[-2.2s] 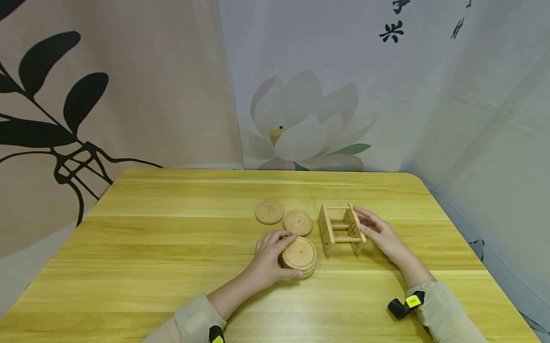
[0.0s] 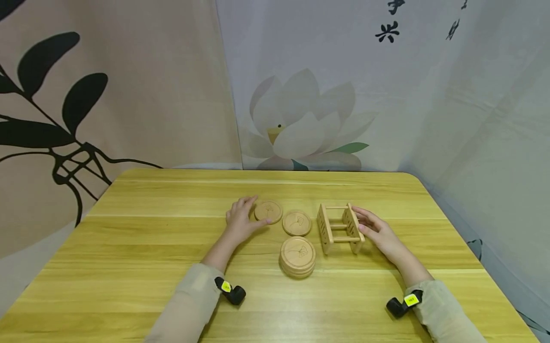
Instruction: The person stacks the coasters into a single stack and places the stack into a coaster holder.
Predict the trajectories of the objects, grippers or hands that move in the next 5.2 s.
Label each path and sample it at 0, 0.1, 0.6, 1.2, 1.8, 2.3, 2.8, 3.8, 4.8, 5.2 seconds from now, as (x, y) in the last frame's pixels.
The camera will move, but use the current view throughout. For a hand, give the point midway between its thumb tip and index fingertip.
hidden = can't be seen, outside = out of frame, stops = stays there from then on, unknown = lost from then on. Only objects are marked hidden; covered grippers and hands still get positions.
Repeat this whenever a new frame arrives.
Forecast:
left hand: (260, 207) (260, 207) (263, 208) (263, 211) (262, 210) (266, 209) (267, 209) (266, 207) (268, 210) (272, 216)

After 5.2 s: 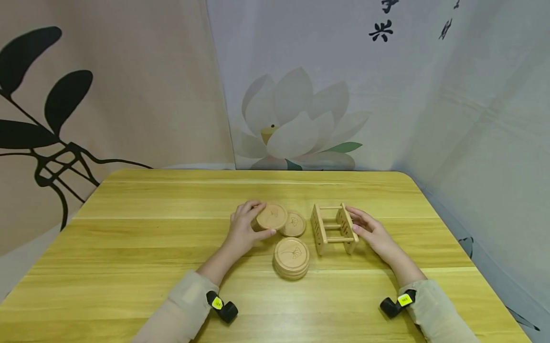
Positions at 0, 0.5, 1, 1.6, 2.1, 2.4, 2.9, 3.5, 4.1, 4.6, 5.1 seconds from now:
round wooden coaster: (272, 216) (274, 220) (277, 225) (282, 234) (287, 241) (288, 246) (290, 248) stops
left hand: (266, 217) (268, 221) (271, 225) (277, 235) (280, 241) (281, 245) (283, 249) (284, 251) (284, 251) (282, 247) (275, 233)

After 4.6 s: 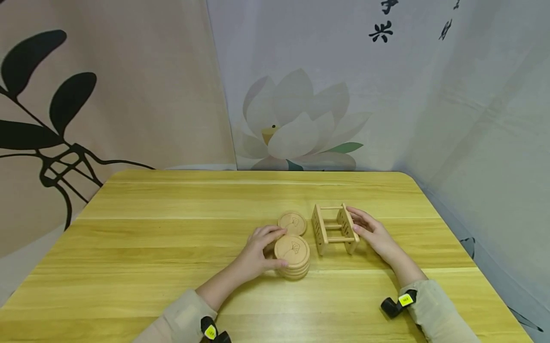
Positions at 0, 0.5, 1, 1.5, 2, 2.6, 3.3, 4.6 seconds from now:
left hand: (283, 246) (276, 233) (269, 220) (272, 218) (278, 218) (282, 223) (285, 223) (282, 217)

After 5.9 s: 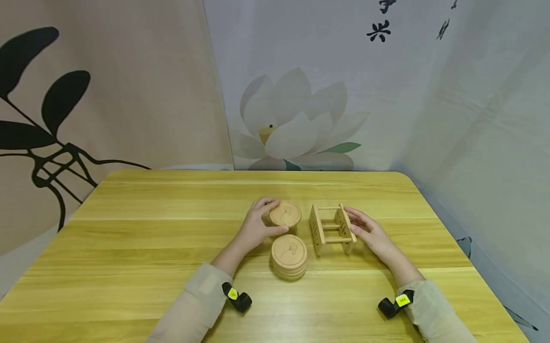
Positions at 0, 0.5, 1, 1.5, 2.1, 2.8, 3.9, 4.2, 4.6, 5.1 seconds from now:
round wooden coaster: (284, 213) (286, 221) (287, 230) (289, 237) (290, 242) (290, 246) stops
left hand: (279, 214) (280, 220) (282, 229) (283, 235) (283, 241) (283, 247) stops

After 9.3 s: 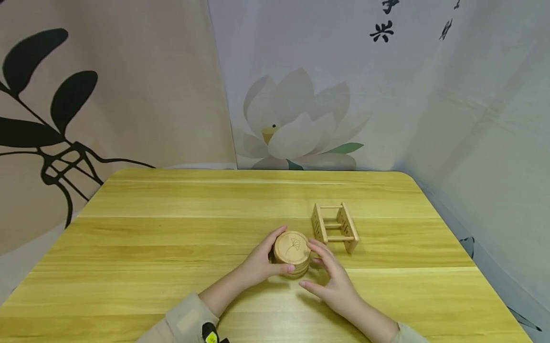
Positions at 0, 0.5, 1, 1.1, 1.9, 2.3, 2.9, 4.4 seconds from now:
round wooden coaster: (292, 247) (292, 247) (293, 247) (292, 247) (292, 247) (292, 247) (290, 245) (280, 233)
stack of round wooden coasters: (292, 255) (292, 255) (293, 255) (292, 255) (292, 255) (291, 255) (290, 253) (284, 243)
left hand: (285, 245) (285, 245) (287, 245) (287, 245) (287, 245) (286, 245) (285, 243) (272, 231)
right hand: (298, 261) (294, 260) (291, 260) (291, 260) (290, 261) (290, 261) (290, 257) (283, 242)

